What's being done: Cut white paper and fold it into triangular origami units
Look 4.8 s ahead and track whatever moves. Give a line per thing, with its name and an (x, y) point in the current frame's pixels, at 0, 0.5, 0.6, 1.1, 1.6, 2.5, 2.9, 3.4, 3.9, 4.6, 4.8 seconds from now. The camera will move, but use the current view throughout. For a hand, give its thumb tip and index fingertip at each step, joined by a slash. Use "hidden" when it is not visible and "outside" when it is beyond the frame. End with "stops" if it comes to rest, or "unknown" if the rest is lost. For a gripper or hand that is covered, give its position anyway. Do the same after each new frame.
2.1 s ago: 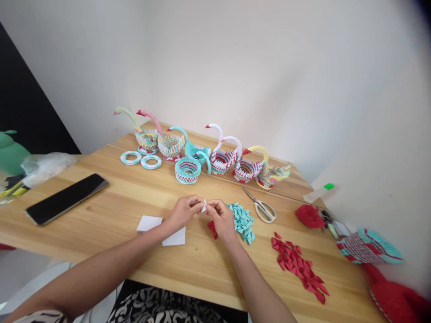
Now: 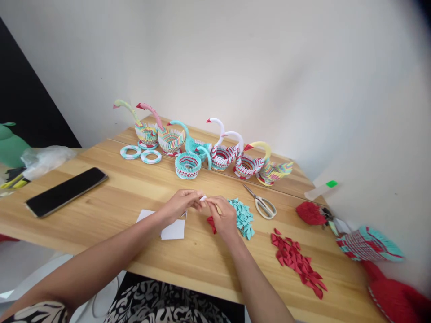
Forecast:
white-handled scissors: (261, 203) (261, 203) (261, 203) (261, 203) (261, 203) (258, 202) (240, 202) (219, 222) stops
left hand: (205, 195)/(206, 204) (207, 202)/(210, 202) (207, 203)/(210, 203) (208, 203)/(206, 205) (207, 197)/(210, 200) (199, 190)/(201, 193) (198, 190)/(200, 192) (199, 191)/(201, 194) stops
right hand: (211, 204)/(204, 202) (211, 203)/(207, 202) (210, 203)/(207, 204) (211, 204)/(208, 206) (214, 203)/(210, 202) (262, 207)/(260, 202) (243, 209)/(239, 200) (224, 230)/(219, 217) (225, 231)/(219, 218) (225, 231)/(220, 218) (220, 230)/(215, 219)

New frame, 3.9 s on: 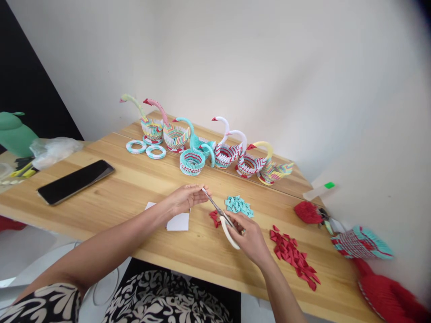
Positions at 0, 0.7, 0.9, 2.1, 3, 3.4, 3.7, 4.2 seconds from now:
right hand: (228, 225)/(223, 212) (228, 224)/(223, 212) (224, 223)/(219, 213) (224, 224)/(218, 214) (220, 220)/(214, 209) (225, 224)/(218, 212) (225, 223)/(218, 211) (223, 220)/(217, 209)

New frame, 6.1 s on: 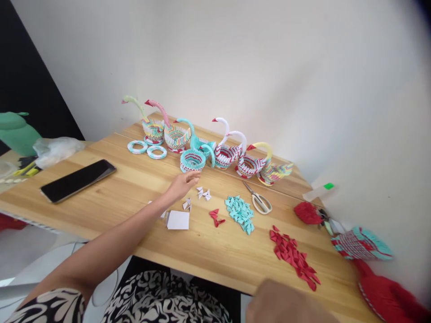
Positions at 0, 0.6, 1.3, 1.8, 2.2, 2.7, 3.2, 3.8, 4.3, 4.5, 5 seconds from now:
white paper rectangle: (178, 220) (176, 219) (207, 196) (208, 187) (216, 194) (215, 195) (215, 194) (212, 196) (214, 195) stops
left hand: (199, 179)/(202, 173) (197, 179)/(201, 175) (207, 189)/(208, 194) (206, 185)/(202, 191) (212, 194)/(207, 204) (213, 198)/(212, 193) (212, 198)/(211, 199) (213, 197)/(211, 203) (213, 197)/(208, 204) (213, 197)/(208, 204) (209, 187)/(205, 195)
right hand: (230, 308)/(225, 313) (183, 225)/(180, 226) (211, 195)/(212, 198) (224, 193)/(223, 187) (223, 196)/(221, 198) (219, 196)/(218, 190) (219, 196)/(217, 193) (218, 197)/(217, 197) (216, 198)/(214, 198) (217, 198)/(216, 201) (216, 199)/(214, 204)

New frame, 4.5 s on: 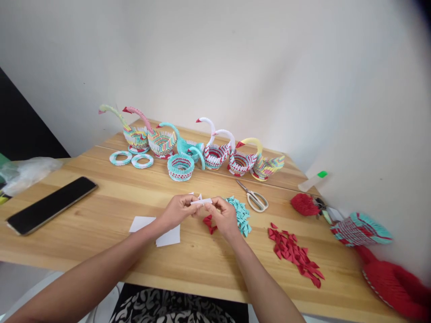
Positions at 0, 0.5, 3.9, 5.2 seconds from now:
white paper rectangle: (202, 203) (203, 200) (167, 233) (167, 233)
green water bottle: (3, 166) (3, 166) (140, 176) (199, 295)
green bottle lid: hidden hidden (134, 156) (231, 204)
left hand: (202, 205)/(198, 213) (196, 195)/(193, 203) (146, 174)/(134, 157) outside/(213, 264)
right hand: (207, 204)/(206, 208) (205, 206)/(205, 211) (188, 177)/(187, 148) (244, 202)/(230, 188)

